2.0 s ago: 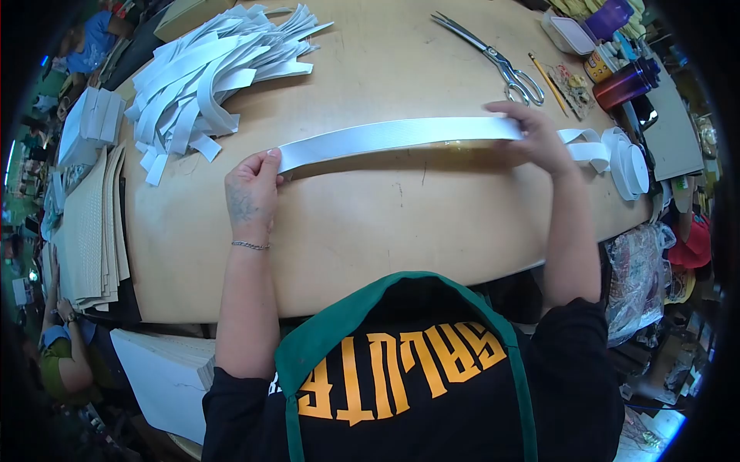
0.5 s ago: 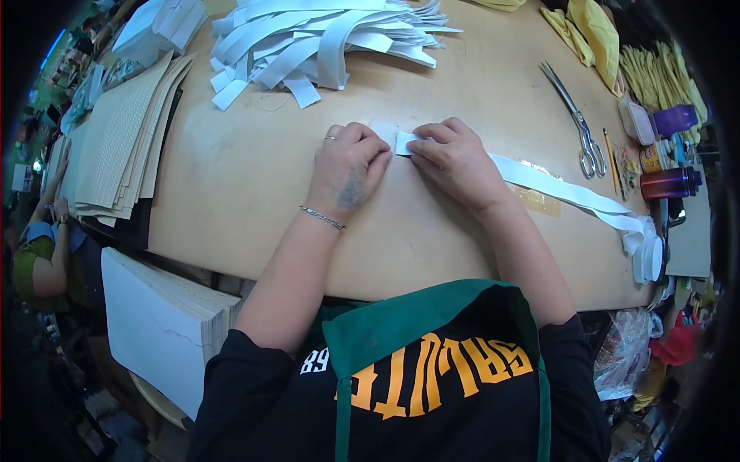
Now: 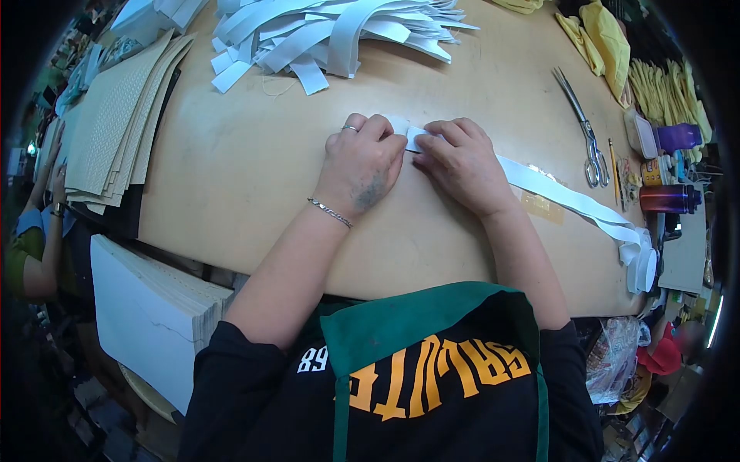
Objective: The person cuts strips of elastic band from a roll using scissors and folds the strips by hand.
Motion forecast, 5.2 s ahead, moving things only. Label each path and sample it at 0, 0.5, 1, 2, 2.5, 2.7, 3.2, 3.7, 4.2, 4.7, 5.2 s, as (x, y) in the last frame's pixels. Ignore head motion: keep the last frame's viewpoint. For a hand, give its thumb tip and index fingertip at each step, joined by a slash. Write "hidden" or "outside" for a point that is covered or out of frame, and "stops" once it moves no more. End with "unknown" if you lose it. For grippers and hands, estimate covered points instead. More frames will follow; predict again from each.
long white elastic band: (532, 180) (537, 181) (538, 181) (551, 182) (577, 200) (586, 207) (587, 209) (591, 216) (592, 215) (578, 201) (576, 201)
left hand: (395, 151)/(400, 144) (396, 152)/(401, 145) (388, 144)/(396, 138) (388, 149)/(402, 139) (409, 168)/(434, 151) (421, 170)/(449, 156) (430, 177)/(460, 159) (422, 178)/(463, 160) (453, 148)/(472, 134) (506, 154)/(501, 117) (509, 154)/(502, 116)
right hand: (424, 159)/(423, 144) (421, 155)/(417, 136) (420, 154)/(417, 136) (419, 153)/(419, 137) (427, 161)/(426, 133) (475, 203)/(489, 165) (492, 214)/(516, 180) (478, 211)/(506, 177) (480, 212)/(505, 176) (517, 205)/(528, 179) (588, 172)/(592, 170)

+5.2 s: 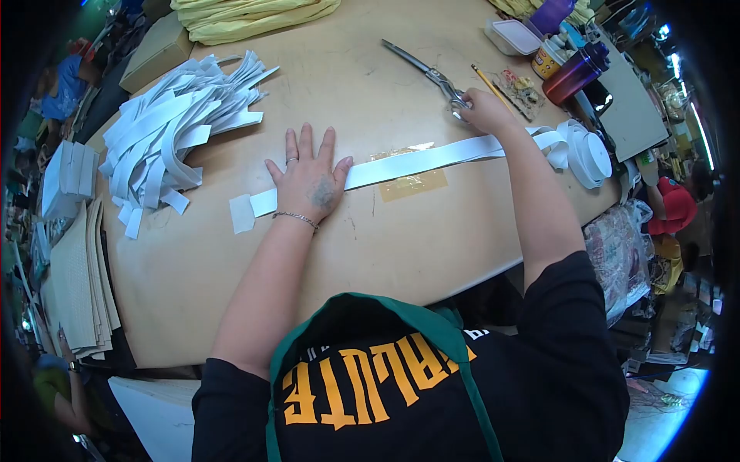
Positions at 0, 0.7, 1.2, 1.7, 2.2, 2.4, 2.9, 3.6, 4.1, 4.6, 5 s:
large metal scissors: (438, 80) (443, 277) (425, 259) (416, 238) (416, 236) (416, 237) (415, 218) (439, 216) (438, 83) (444, 85) (444, 85)
long white elastic band: (430, 158) hidden hidden (431, 158) (423, 166) (422, 168) (446, 159) (479, 147) stops
right hand: (458, 113)/(465, 107) (462, 316)/(466, 333) (433, 283)/(439, 318) (418, 266)/(430, 304) (412, 273)/(428, 303) (409, 276)/(424, 302) (423, 251)/(435, 290) (446, 262)/(454, 285) (456, 112)/(465, 107) (383, 183)/(375, 163) (379, 190)/(373, 173)

